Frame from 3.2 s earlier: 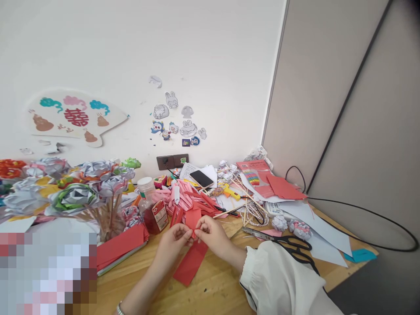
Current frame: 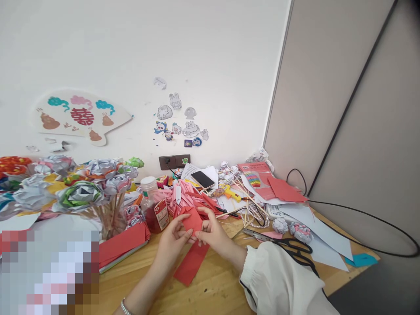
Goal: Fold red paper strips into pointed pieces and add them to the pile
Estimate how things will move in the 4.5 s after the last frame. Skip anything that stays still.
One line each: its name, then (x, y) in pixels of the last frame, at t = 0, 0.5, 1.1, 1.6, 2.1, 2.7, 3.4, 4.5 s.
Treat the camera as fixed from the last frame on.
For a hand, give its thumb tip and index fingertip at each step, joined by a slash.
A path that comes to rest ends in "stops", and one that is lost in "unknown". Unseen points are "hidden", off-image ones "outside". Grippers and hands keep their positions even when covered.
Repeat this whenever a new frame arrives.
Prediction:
red paper strip: (193, 223) (196, 231) (197, 229) (196, 233) (197, 239) (198, 238) (197, 245) (196, 240)
left hand: (195, 230)/(190, 217) (187, 223)/(186, 220) (191, 229)/(190, 224) (190, 224)/(193, 229) (197, 232)/(195, 235) (196, 233)/(193, 234) (198, 234)/(195, 237) (193, 234)/(189, 241)
right hand: (195, 234)/(198, 212) (205, 241)/(197, 219) (206, 223)/(204, 220) (206, 225)/(203, 225) (202, 231)/(200, 232) (201, 230)/(201, 232) (197, 237)/(197, 238) (204, 231)/(204, 233)

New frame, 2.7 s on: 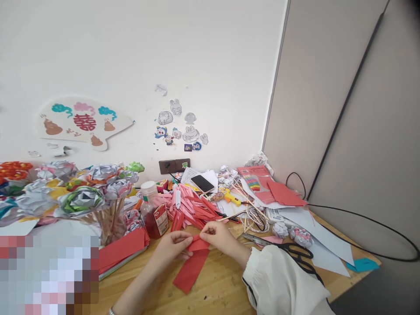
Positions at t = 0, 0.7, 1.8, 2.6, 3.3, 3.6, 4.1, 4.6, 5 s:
red paper strip: (198, 243) (197, 250) (196, 245) (189, 231) (195, 230) (195, 229) (197, 232) (197, 237) (197, 238)
left hand: (196, 237)/(193, 239) (197, 238)/(194, 242) (193, 239)/(189, 246) (193, 232)/(187, 231) (188, 231)/(191, 228) (185, 230)/(189, 226) (191, 231)/(190, 234) (196, 234)/(195, 240) (196, 234)/(195, 242)
right hand: (201, 235)/(201, 237) (197, 242)/(197, 243) (204, 236)/(204, 238) (197, 240)/(198, 236) (204, 228)/(202, 226) (206, 225)/(201, 222) (207, 230)/(199, 229) (200, 235)/(197, 236) (201, 235)/(199, 238)

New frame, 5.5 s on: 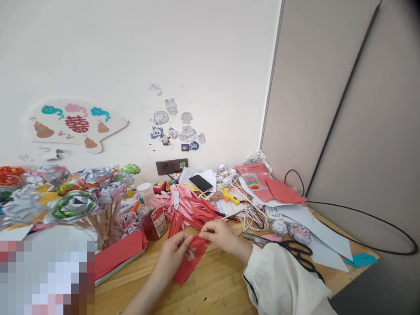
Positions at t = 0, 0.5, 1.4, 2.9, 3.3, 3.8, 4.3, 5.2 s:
red paper strip: (196, 241) (196, 241) (195, 237) (195, 237) (197, 235) (192, 240) (191, 232) (190, 236)
left hand: (194, 237)/(194, 247) (194, 237)/(191, 248) (194, 239)/(195, 236) (192, 237)/(186, 247) (188, 234)/(183, 252) (190, 231)/(189, 244) (185, 229)/(184, 235) (185, 232)/(187, 232)
right hand: (200, 236)/(201, 241) (202, 235)/(203, 239) (202, 235)/(197, 236) (205, 236)/(209, 243) (209, 225)/(210, 239) (198, 238)/(198, 244) (201, 233)/(196, 230) (201, 236)/(193, 235)

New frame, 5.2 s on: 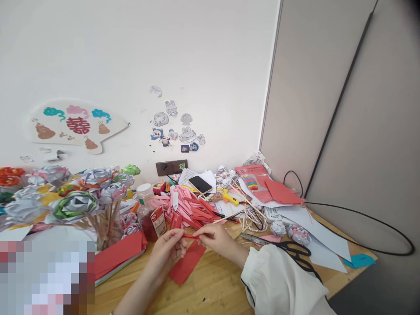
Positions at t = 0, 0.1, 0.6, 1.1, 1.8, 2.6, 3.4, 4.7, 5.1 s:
red paper strip: (189, 236) (191, 235) (193, 241) (193, 238) (194, 231) (200, 226) hidden hidden hidden
left hand: (184, 232)/(186, 233) (188, 233)/(189, 234) (192, 235)/(192, 243) (189, 233)/(185, 247) (182, 229)/(180, 242) (187, 253)/(196, 241) (195, 240)/(195, 242) (198, 240)/(199, 247) (199, 240)/(199, 250)
right hand: (200, 237)/(192, 235) (197, 240)/(191, 236) (196, 244)/(198, 250) (204, 236)/(207, 246) (211, 226)/(210, 235) (208, 230)/(202, 223) (199, 236)/(197, 235) (198, 233)/(200, 234) (197, 233)/(198, 228)

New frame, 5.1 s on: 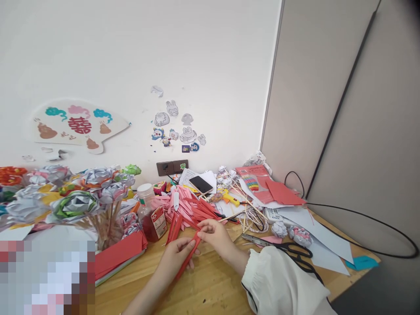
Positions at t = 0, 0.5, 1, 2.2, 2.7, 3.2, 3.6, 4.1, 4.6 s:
left hand: (199, 240)/(199, 250) (201, 245)/(196, 255) (203, 255)/(196, 260) (195, 238)/(198, 253) (195, 237)/(196, 240) (196, 237)/(193, 246) (197, 239)/(195, 248) stops
right hand: (197, 234)/(198, 229) (198, 234)/(197, 236) (204, 228)/(201, 230) (199, 232)/(196, 232) (199, 232)/(196, 237) (198, 233)/(195, 239) (195, 237)/(195, 240) (196, 239)/(197, 243) (198, 236)/(198, 240)

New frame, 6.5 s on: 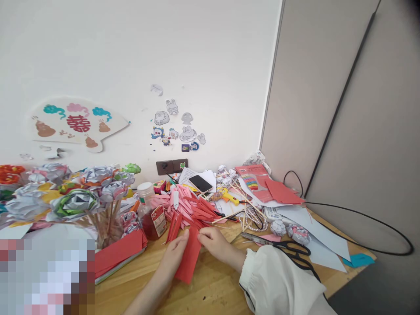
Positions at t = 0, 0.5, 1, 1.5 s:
red paper strip: (189, 255) (198, 266) (201, 271) (205, 275)
left hand: (193, 232)/(197, 241) (199, 240)/(197, 248) (199, 242)/(197, 252) (200, 248)/(197, 256)
right hand: (198, 236)/(205, 244) (202, 245)/(209, 248) (202, 247)/(211, 249) (202, 249)/(211, 250)

